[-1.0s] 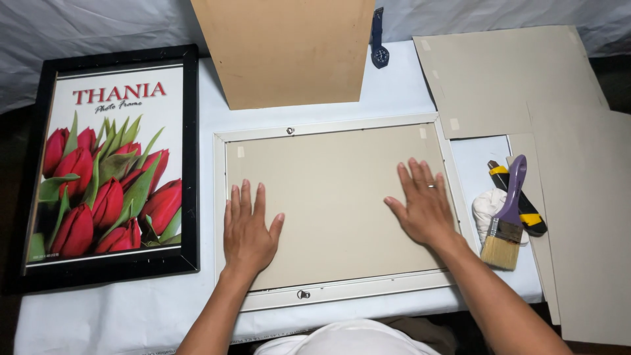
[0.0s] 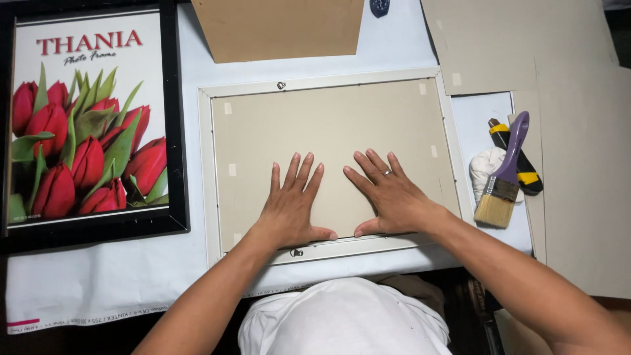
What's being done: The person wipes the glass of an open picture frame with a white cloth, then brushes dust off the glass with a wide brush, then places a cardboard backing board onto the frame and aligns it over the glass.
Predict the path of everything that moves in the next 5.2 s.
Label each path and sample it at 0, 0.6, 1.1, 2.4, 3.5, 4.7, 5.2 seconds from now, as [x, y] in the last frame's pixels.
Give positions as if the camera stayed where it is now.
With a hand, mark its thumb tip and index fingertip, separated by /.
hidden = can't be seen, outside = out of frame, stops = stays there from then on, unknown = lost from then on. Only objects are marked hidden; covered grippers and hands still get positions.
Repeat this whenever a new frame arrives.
brown backing board: [281, 22] [281, 22] [281, 22] [281, 22] [281, 22] outside [371, 68]
left hand: [334, 237]/[319, 167] [256, 261]/[245, 174] [311, 197]/[310, 114] [240, 197]/[233, 159] [236, 126]/[214, 101] [214, 29]/[209, 5] [225, 124]/[227, 112]
right hand: [354, 238]/[349, 171] [434, 238]/[425, 158] [329, 195]/[310, 124] [422, 169]/[428, 135] [435, 163]/[439, 140] [359, 102]/[347, 96] [498, 101]/[487, 87]

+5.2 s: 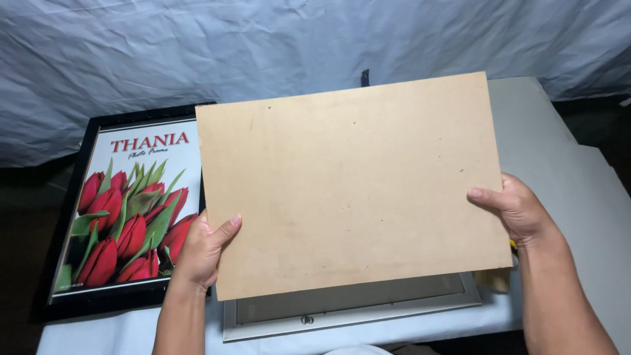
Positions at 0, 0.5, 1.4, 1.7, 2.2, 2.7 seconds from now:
brown backing board: [353, 185] [353, 190] [357, 188] [358, 258] [355, 213] [342, 246]
left hand: [236, 220]/[239, 208] [238, 232]/[238, 224] [232, 240]/[233, 233] [229, 250]/[234, 223] [244, 260]/[222, 242] [256, 271]/[225, 265]
right hand: [475, 194]/[466, 181] [466, 210]/[463, 193] [480, 213]/[473, 200] [471, 225]/[459, 202] [470, 229]/[485, 202] [437, 246]/[460, 215]

